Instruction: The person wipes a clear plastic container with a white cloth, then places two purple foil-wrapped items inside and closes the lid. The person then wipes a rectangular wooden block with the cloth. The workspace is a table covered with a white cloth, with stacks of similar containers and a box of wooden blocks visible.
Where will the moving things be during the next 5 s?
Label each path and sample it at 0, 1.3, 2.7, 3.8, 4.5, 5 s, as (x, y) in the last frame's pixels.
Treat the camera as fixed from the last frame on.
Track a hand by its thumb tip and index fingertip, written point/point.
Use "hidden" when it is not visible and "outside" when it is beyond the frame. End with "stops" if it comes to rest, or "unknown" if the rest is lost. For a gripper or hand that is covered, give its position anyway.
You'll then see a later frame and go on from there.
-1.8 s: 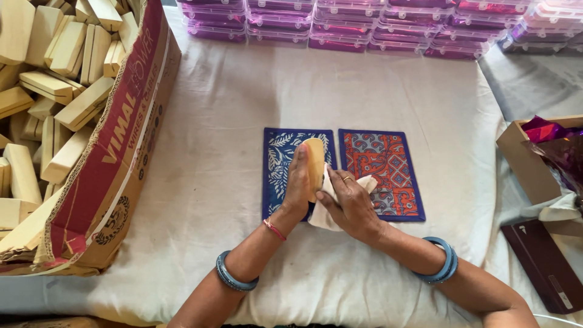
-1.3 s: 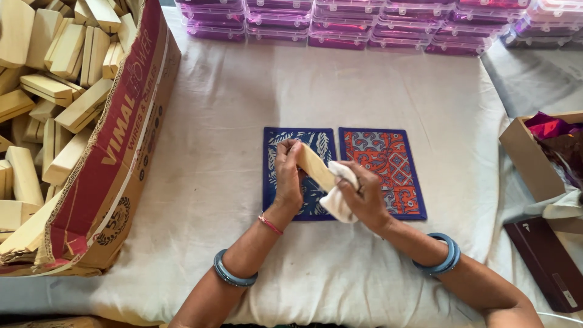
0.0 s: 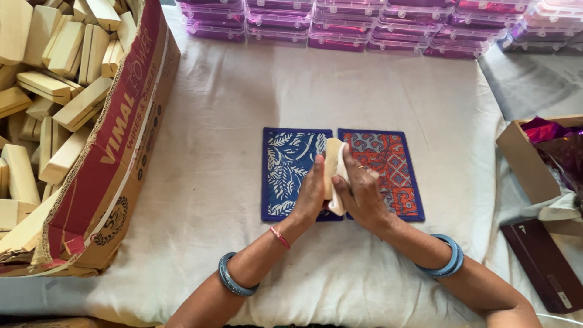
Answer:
white wiping cloth: (340, 180) (372, 153) (378, 167) (368, 165) (367, 155) (349, 167)
left hand: (321, 159)/(335, 152) (322, 153)/(332, 150) (322, 153)/(330, 149) (322, 152)/(330, 148) (317, 158)/(326, 144) (332, 166)/(323, 146)
right hand: (336, 175)/(346, 145) (383, 155)/(378, 136) (389, 165)/(388, 156) (374, 175)/(371, 164) (361, 159)/(372, 144) (345, 165)/(349, 152)

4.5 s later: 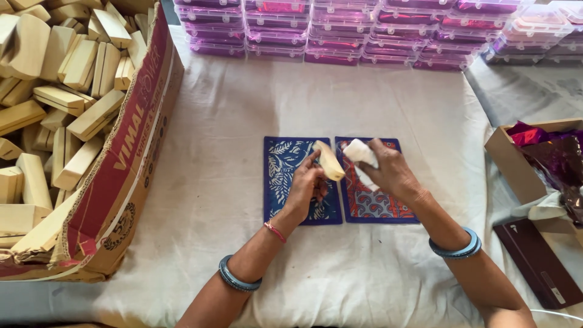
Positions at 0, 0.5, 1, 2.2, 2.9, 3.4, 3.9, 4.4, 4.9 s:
rectangular wooden block: (329, 161) (329, 161) (328, 162) (336, 160) (333, 173) (329, 165) (346, 159) (337, 170) (339, 162)
white wiping cloth: (363, 160) (346, 171) (329, 166) (326, 175) (344, 163) (349, 162) (368, 152) (358, 159) (359, 167)
left hand: (314, 163)/(323, 151) (329, 171)/(320, 153) (340, 183)/(310, 148) (322, 183)/(303, 141) (332, 184)/(315, 140) (318, 162)/(317, 153) (332, 170)/(329, 150) (337, 185)/(326, 175) (329, 180)/(330, 167)
right hand: (356, 164)/(367, 149) (342, 170)/(345, 158) (336, 174)/(329, 158) (323, 184)/(322, 172) (341, 167)/(343, 156) (344, 171)/(341, 159) (369, 143)/(369, 133) (356, 158)/(353, 147) (354, 164)/(352, 152)

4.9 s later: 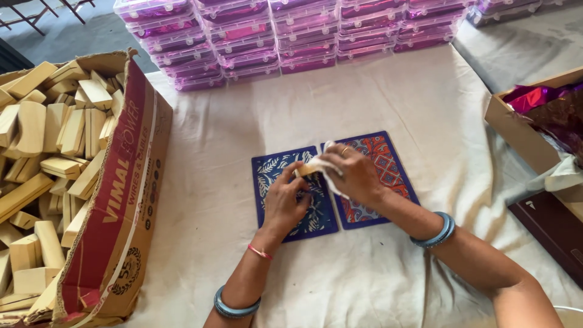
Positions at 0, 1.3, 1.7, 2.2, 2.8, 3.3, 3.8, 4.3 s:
rectangular wooden block: (310, 169) (315, 184) (312, 180) (307, 180) (308, 183) (308, 175) (308, 173) (310, 166)
white wiping cloth: (330, 169) (327, 165) (330, 171) (324, 167) (318, 172) (324, 177) (323, 170) (311, 190)
left hand: (303, 188)/(301, 176) (323, 196)/(308, 177) (310, 193)/(306, 172) (304, 190)/(292, 152) (309, 196)/(288, 151) (294, 174)/(299, 165) (295, 174)/(307, 175) (304, 176)/(306, 167)
right hand: (324, 168)/(320, 156) (323, 169)/(319, 159) (323, 165)/(326, 154) (322, 172)/(318, 160) (316, 180)/(310, 168) (318, 176)/(316, 164) (321, 175)/(318, 162) (310, 203)/(303, 190)

